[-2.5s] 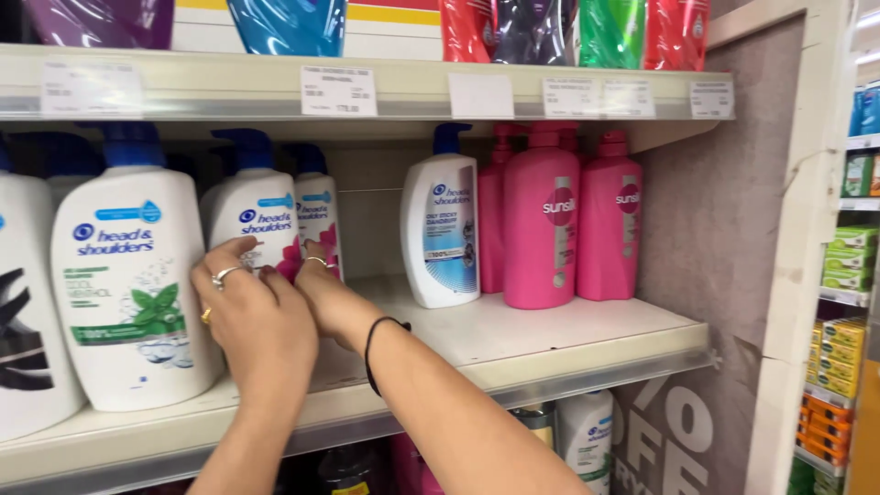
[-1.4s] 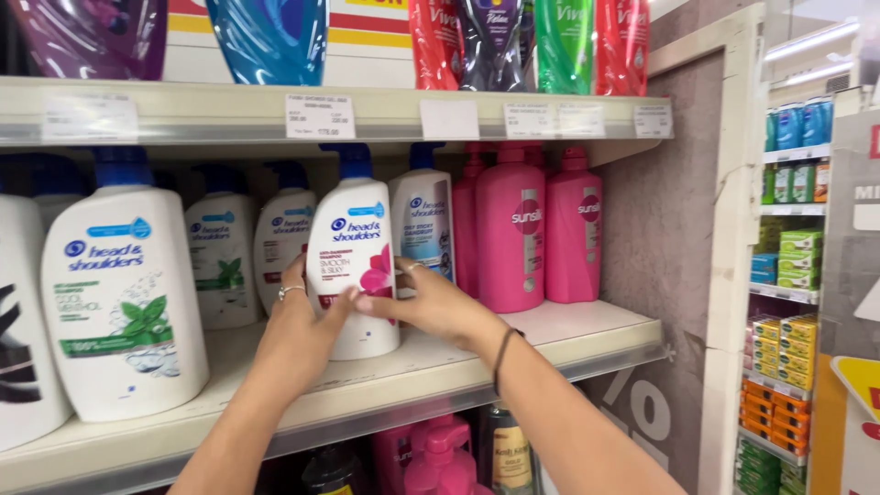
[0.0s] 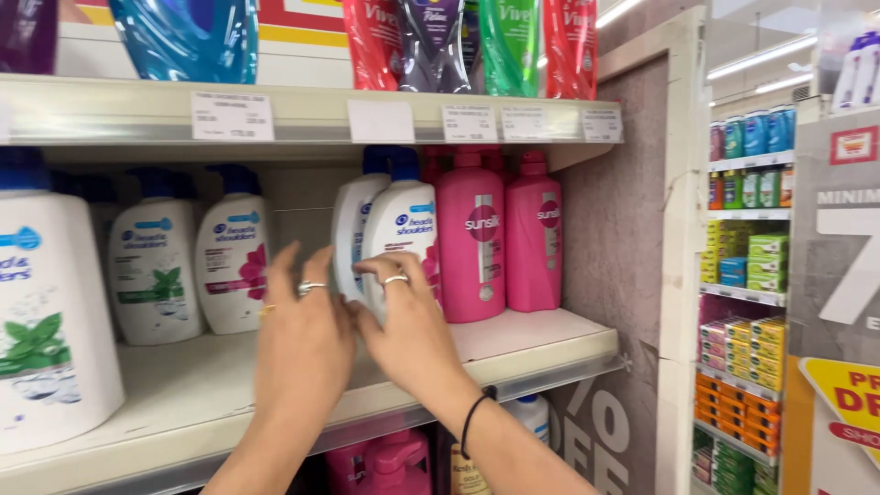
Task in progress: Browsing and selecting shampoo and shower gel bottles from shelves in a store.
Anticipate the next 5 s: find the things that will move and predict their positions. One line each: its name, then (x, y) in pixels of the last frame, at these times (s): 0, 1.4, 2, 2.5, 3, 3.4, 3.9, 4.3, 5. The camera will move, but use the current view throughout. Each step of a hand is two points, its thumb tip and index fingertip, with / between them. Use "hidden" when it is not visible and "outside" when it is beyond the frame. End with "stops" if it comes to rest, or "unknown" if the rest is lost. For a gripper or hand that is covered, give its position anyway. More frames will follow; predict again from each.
Head & Shoulders Smooth & Silky bottle (pink flower): (404, 234) (402, 254) stops
Head & Shoulders Cool Menthol bottle (green mint): (41, 309) (235, 278) (299, 251) (302, 244) (291, 245) stops
Head & Shoulders Smooth & Silky bottle (pink flower): (234, 257) (234, 257) (234, 257) (234, 257) (234, 257) (234, 257) (223, 244) (219, 242) (244, 245)
Head & Shoulders Cool Menthol bottle (green mint): (155, 264) (155, 264) (155, 264) (155, 264) (155, 264) (161, 255) (166, 260) (150, 250) (116, 262)
left hand: (339, 306)/(322, 250) (234, 335)/(163, 252) (298, 323)/(251, 232) (301, 303)/(263, 229) (236, 289)/(182, 239) (201, 302)/(115, 278) (209, 297)/(122, 275) (218, 264)/(211, 270) (246, 276)/(232, 278)
right hand: (355, 308)/(365, 260) (244, 354)/(277, 292) (304, 347)/(325, 256) (333, 330)/(322, 275) (270, 327)/(272, 285) (226, 315)/(251, 263) (212, 320)/(256, 259) (221, 286)/(277, 228) (242, 286)/(281, 221)

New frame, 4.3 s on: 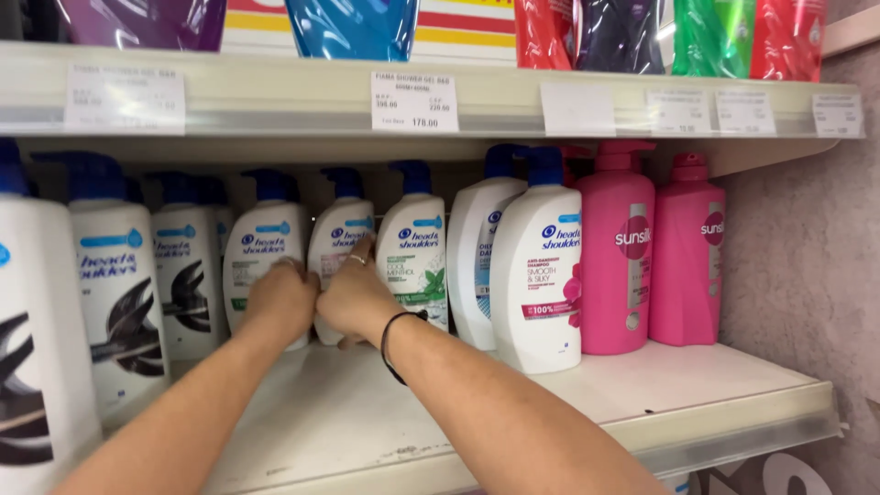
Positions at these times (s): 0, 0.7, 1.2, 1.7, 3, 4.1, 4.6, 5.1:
Head & Shoulders Smooth & Silky bottle (pink flower): (341, 250) (349, 255) (316, 276) (324, 286) (423, 276) (436, 264) stops
Head & Shoulders Cool Menthol bottle (green mint): (264, 258) (232, 274) (232, 274) (232, 274) (232, 274) (259, 265) (244, 260) (257, 267)
left hand: (312, 274)/(302, 280) (338, 288)/(321, 289) (308, 255)/(289, 320) (322, 292)/(278, 285) (395, 356)/(357, 275) (306, 324)/(233, 288) (266, 262)/(200, 275) (248, 254)/(245, 295)
right hand: (321, 301)/(377, 236) (337, 300)/(378, 228) (293, 312)/(349, 301) (306, 364)/(376, 298) (432, 374)/(476, 293) (304, 343)/(352, 268) (265, 309)/(269, 277) (257, 306)/(317, 275)

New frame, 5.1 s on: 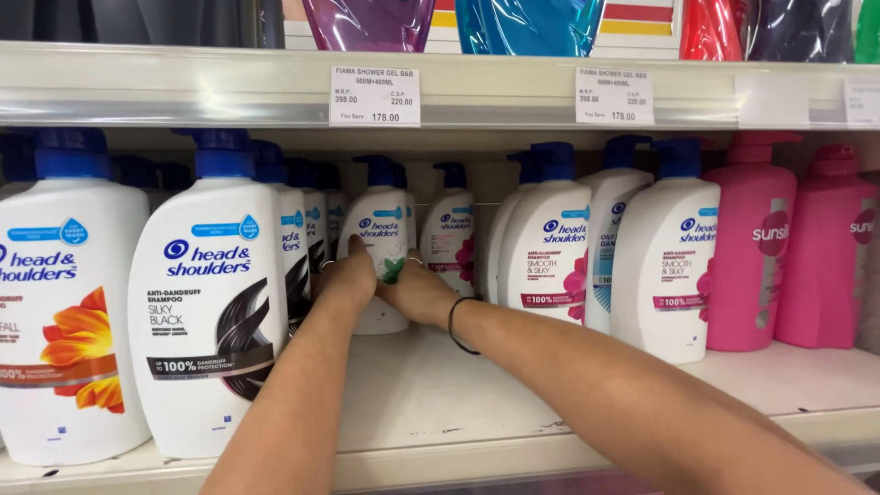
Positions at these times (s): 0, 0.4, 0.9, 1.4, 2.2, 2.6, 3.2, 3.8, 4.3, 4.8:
Head & Shoulders Cool Menthol bottle (green mint): (374, 247) (386, 251) (456, 257) (477, 257) (431, 276) stops
Head & Shoulders Silky Black bottle: (210, 305) (210, 305) (210, 305) (210, 305) (216, 292) (279, 279) (354, 282) (306, 275) (316, 267) (320, 267)
left hand: (354, 235)/(344, 274) (388, 250)/(333, 281) (474, 280)/(389, 279) (468, 293)/(417, 275) (207, 317)/(130, 279) (286, 312)/(208, 256) (352, 355)/(324, 222) (311, 378)/(293, 253) (307, 370)/(311, 283) (315, 375)/(318, 345)
right hand: (365, 285)/(412, 260) (391, 297)/(420, 272) (463, 304)/(492, 288) (490, 325)/(521, 223) (248, 377)/(312, 292) (294, 365)/(331, 303) (358, 369)/(422, 226) (368, 356)/(341, 302) (364, 376)/(364, 354) (353, 375)/(310, 318)

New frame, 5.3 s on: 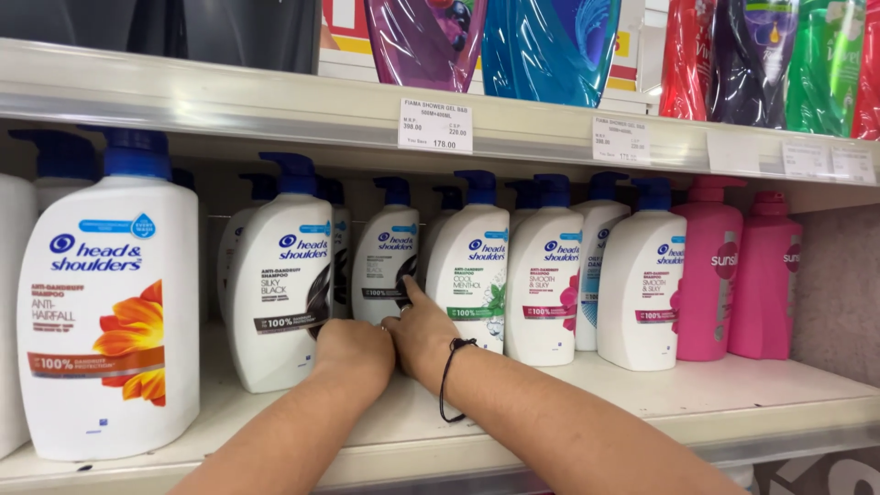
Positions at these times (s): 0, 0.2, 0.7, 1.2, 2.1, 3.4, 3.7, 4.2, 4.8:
Head & Shoulders Silky Black bottle: (280, 282) (276, 267) (303, 264) (362, 273) (398, 260) stops
Head & Shoulders Anti-Hairfall bottle (orange flower): (113, 305) (113, 305) (113, 305) (113, 305) (113, 305) (157, 288) (225, 277) (318, 271) (321, 262)
left hand: (366, 362)/(368, 356) (350, 308)/(347, 296) (303, 274)/(238, 275) (336, 298)/(313, 282) (382, 339)/(358, 316) (162, 330)/(53, 294) (191, 321)/(130, 275) (304, 335)/(243, 246) (299, 341)/(267, 238)
right hand: (402, 350)/(392, 334) (389, 335)/(379, 323) (292, 329)/(354, 257) (349, 342)/(392, 289) (423, 330)/(395, 294) (180, 392)/(244, 302) (216, 367)/(287, 305) (313, 352)/(372, 290) (335, 360)/(316, 295)

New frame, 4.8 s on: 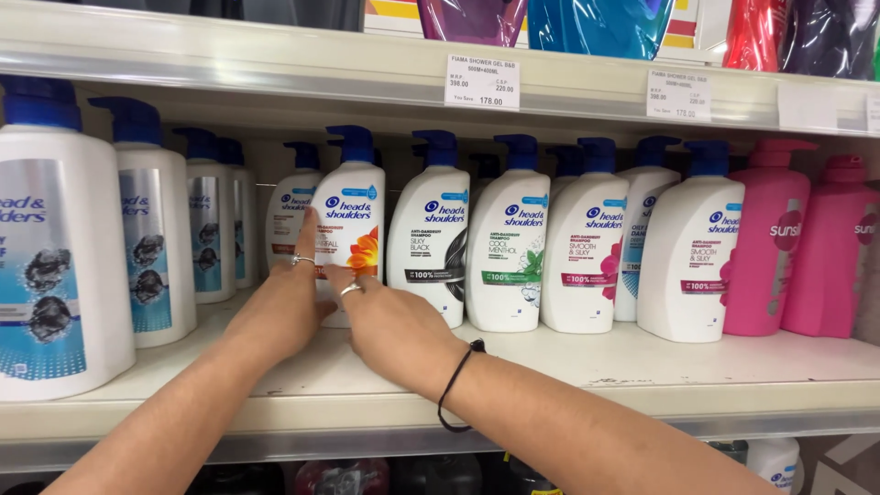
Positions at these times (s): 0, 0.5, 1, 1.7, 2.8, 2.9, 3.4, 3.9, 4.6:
Head & Shoulders Anti-Hairfall bottle (orange flower): (349, 231) (344, 226) (340, 218) (324, 235) stops
Head & Shoulders Oily Sticky Dandruff bottle (blue label): (55, 254) (55, 254) (55, 254) (8, 251) (245, 235) (244, 232) (264, 229) (267, 231) (271, 237)
Head & Shoulders Oily Sticky Dandruff bottle (blue label): (154, 234) (154, 234) (154, 234) (154, 234) (154, 234) (154, 234) (154, 234) (154, 234) (119, 230)
left hand: (330, 309)/(299, 207) (318, 311)/(297, 223) (286, 292)/(270, 231) (14, 264)/outside (215, 308)/(178, 233) (216, 310)/(180, 217) (219, 307)/(206, 213) (220, 294)/(213, 219) (192, 300)/(48, 216)
right hand: (364, 329)/(346, 265) (366, 324)/(344, 287) (330, 322)/(337, 310) (3, 367)/(134, 271) (234, 346)/(292, 229) (240, 332)/(232, 215) (265, 317)/(262, 297) (272, 329)/(259, 325) (196, 347)/(183, 332)

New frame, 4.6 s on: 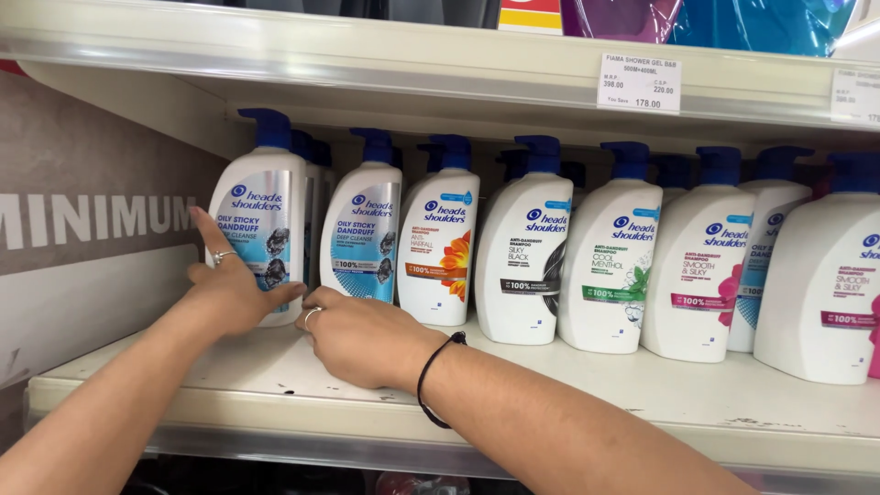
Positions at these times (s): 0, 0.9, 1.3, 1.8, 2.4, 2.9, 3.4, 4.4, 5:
Head & Shoulders Smooth & Silky bottle (pink flower): (825, 279) (825, 279) (825, 279) (825, 279) (825, 279) (825, 279) (860, 277) (792, 267) (582, 260)
Head & Shoulders Smooth & Silky bottle (pink flower): (696, 264) (696, 264) (696, 264) (696, 264) (704, 262) (703, 265) (719, 252) stops
Head & Shoulders Oily Sticky Dandruff bottle (blue label): (257, 224) (281, 216) stops
left hand: (298, 294)/(188, 210) (352, 272)/(318, 186) (488, 329)/(497, 233) (491, 319)/(497, 237) (599, 325)/(638, 249) (594, 330)/(633, 249) (826, 358)/(852, 269) outside/(758, 264) (655, 308)/(581, 245)
right hand: (315, 339)/(299, 324) (462, 299)/(439, 242) (539, 312)/(507, 237) (569, 308)/(539, 239) (668, 355)/(684, 254) (700, 347)/(677, 261) outside outside/(874, 306) (658, 392)/(649, 325)

